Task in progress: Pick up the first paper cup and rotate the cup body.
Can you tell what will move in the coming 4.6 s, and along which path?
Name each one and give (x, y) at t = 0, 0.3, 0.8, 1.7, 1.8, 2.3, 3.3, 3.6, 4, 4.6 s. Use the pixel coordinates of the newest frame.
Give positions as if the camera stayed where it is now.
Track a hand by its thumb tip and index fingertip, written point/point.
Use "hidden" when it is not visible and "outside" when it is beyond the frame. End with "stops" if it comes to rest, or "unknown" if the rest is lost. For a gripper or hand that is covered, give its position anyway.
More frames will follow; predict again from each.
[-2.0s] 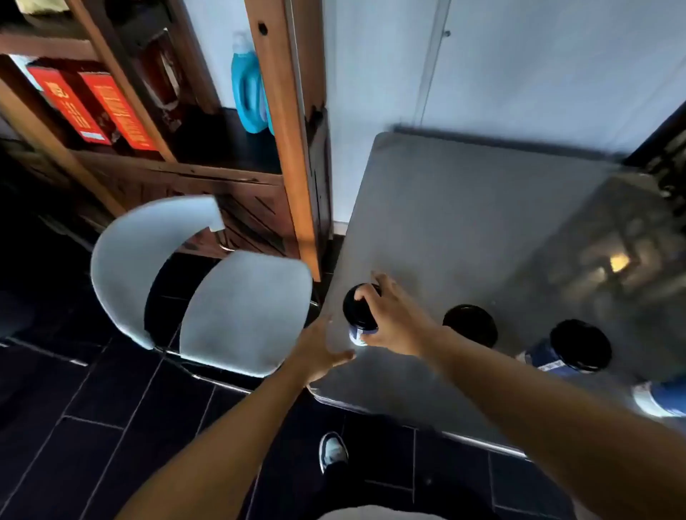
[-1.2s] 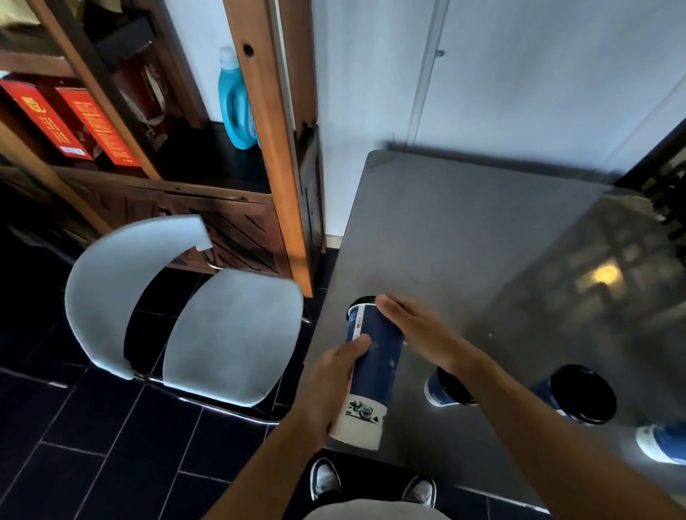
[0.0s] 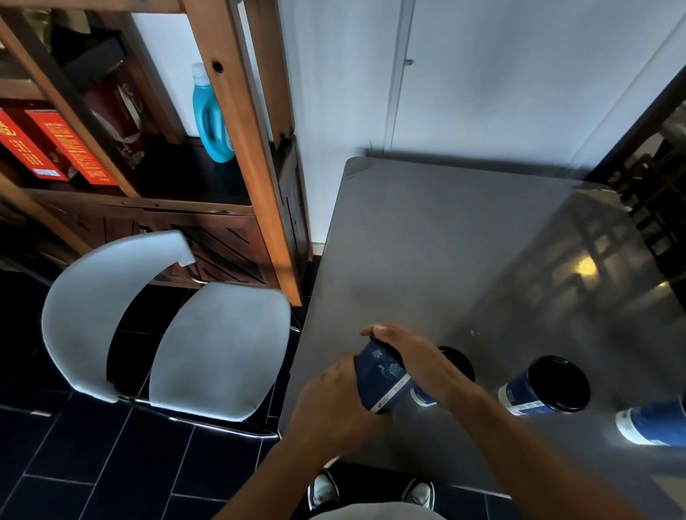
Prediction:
blue and white paper cup with black lid: (372, 388) (376, 388) (366, 405) (376, 363) (376, 362) (382, 356) (381, 339) (384, 343) (378, 334) (380, 338)
left hand: (397, 415)/(368, 370) (401, 416)/(374, 368) (396, 417)/(385, 379) (362, 321)/(380, 326) (362, 322)/(373, 325) (371, 315)/(370, 334) (357, 309)/(379, 344) (359, 313)/(375, 343) (361, 312)/(387, 334) (369, 308)/(383, 331)
right hand: (375, 327)/(359, 335) (376, 324)/(358, 330) (362, 322)/(345, 329) (401, 297)/(379, 317) (400, 300)/(378, 319) (391, 295)/(369, 311) (395, 293)/(365, 306) (394, 290)/(363, 310) (399, 285)/(363, 300) (401, 278)/(375, 292)

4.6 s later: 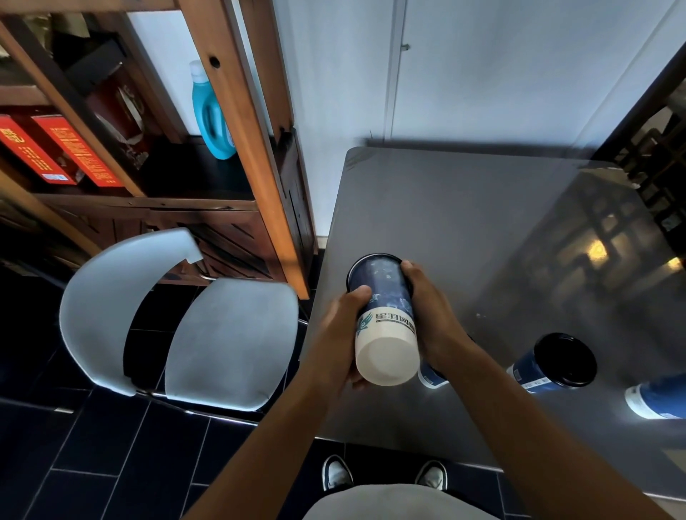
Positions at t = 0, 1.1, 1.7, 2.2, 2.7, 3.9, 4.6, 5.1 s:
blue and white paper cup with black lid: (383, 318) (380, 314) (374, 307) (379, 319) (378, 309) (374, 313) (340, 290) (323, 256)
left hand: (370, 288)/(386, 311) (361, 292)/(393, 322) (357, 285)/(386, 307) (372, 291)/(385, 311) (362, 287)/(392, 314) (355, 295)/(382, 307) (346, 304)/(334, 285) (320, 289)/(316, 256)
right hand: (402, 260)/(377, 275) (396, 262)/(379, 277) (396, 261)/(380, 275) (393, 258)/(377, 265) (396, 256)/(377, 274) (391, 251)/(378, 270) (350, 304)/(358, 270) (332, 291)/(340, 251)

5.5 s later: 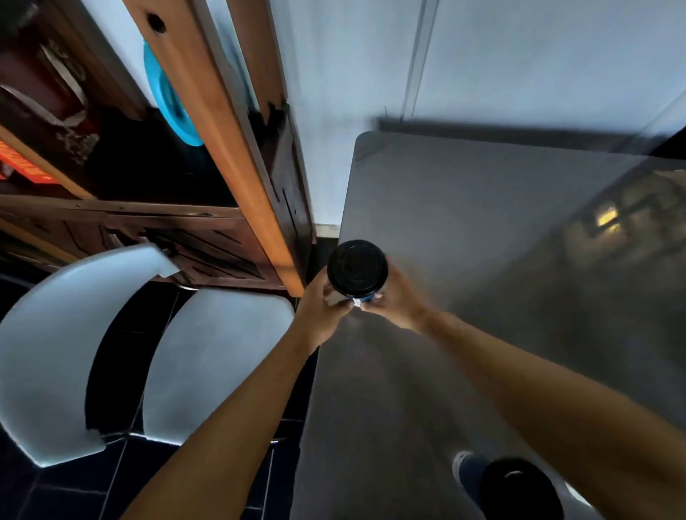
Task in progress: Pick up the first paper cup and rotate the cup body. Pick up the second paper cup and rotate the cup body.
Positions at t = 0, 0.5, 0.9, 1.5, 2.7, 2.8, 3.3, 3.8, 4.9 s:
blue and white paper cup with black lid: (506, 488) (506, 488) (506, 488) (506, 488) (517, 503) (515, 500) (529, 495) outside outside
left hand: (352, 304)/(347, 270) (353, 299)/(358, 265) (344, 336)/(334, 312) outside/(491, 434) outside outside outside/(581, 508) outside outside
right hand: (362, 304)/(370, 260) (363, 299)/(367, 264) (414, 327)/(425, 282) outside/(560, 509) (604, 495)/(567, 506) (596, 486)/(562, 501) (605, 482)/(561, 480) (606, 514)/(573, 509) outside

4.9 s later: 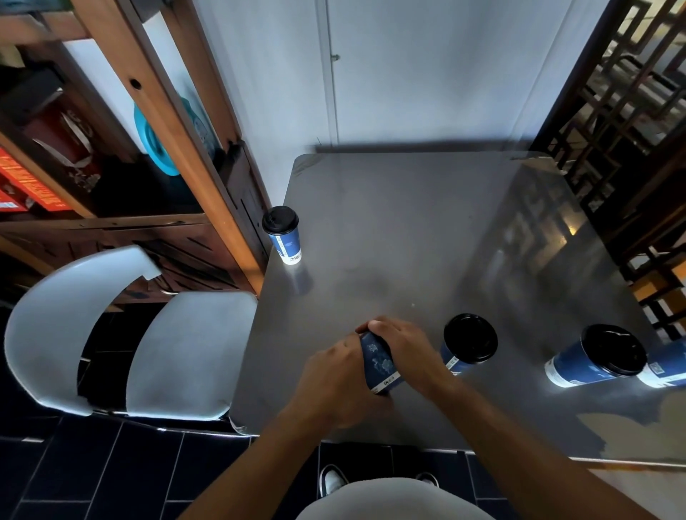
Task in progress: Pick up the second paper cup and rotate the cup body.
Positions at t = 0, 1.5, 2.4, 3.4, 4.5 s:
blue and white paper cup with black lid: (371, 370) (355, 389) (377, 350) (382, 338) (370, 325)
left hand: (392, 388)/(370, 335) (389, 383)/(384, 360) (367, 306)/(384, 328) (373, 297)/(367, 318) (350, 301)/(380, 325)
right hand: (370, 321)/(355, 333) (372, 315)/(353, 328) (399, 294)/(371, 309) (386, 287)/(369, 306) (389, 285)/(369, 297)

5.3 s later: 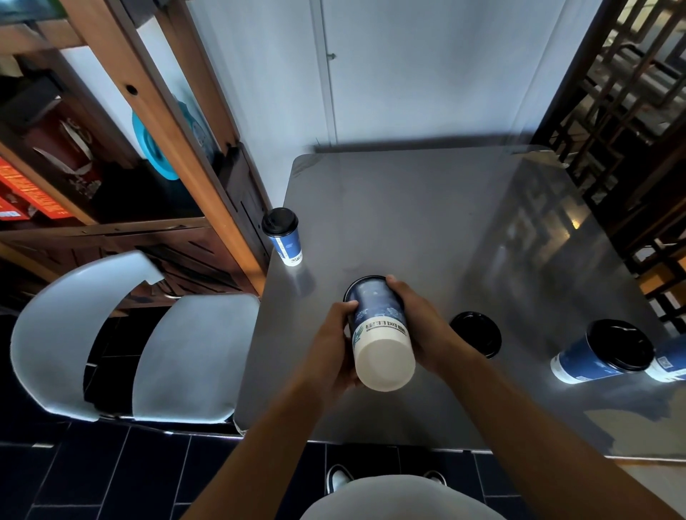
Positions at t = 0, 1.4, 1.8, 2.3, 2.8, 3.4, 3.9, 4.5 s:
blue and white paper cup with black lid: (379, 331) (367, 328) (368, 330) (361, 327) (358, 324) (345, 321) (355, 263) (361, 228)
left hand: (356, 303)/(382, 327) (346, 305)/(371, 317) (352, 295)/(363, 310) (335, 295)/(380, 311) (340, 303)/(367, 313) (342, 348)/(331, 308) (347, 289)/(339, 264) (355, 249)/(350, 232)
right hand: (384, 278)/(367, 295) (378, 276)/(364, 286) (380, 273)/(366, 291) (376, 276)/(364, 284) (377, 276)/(364, 290) (352, 334)/(359, 301) (360, 293)/(362, 267) (367, 253)/(368, 230)

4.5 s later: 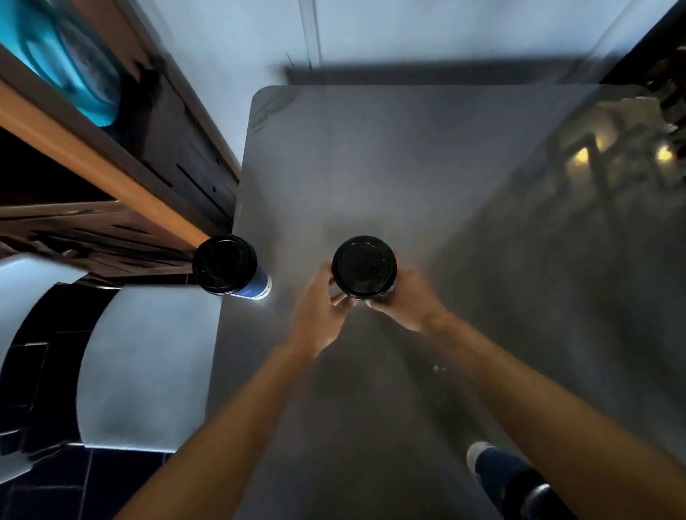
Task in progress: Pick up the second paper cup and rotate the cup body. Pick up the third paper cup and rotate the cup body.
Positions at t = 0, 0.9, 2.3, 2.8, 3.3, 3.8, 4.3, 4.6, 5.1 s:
blue and white paper cup with black lid: (514, 482) (514, 482) outside outside outside outside outside outside outside
left hand: (353, 296)/(344, 265) (362, 399)/(372, 367) outside outside outside/(544, 513) outside outside outside outside
right hand: (370, 302)/(373, 256) (455, 364)/(465, 324) outside (579, 516)/outside outside outside outside outside outside

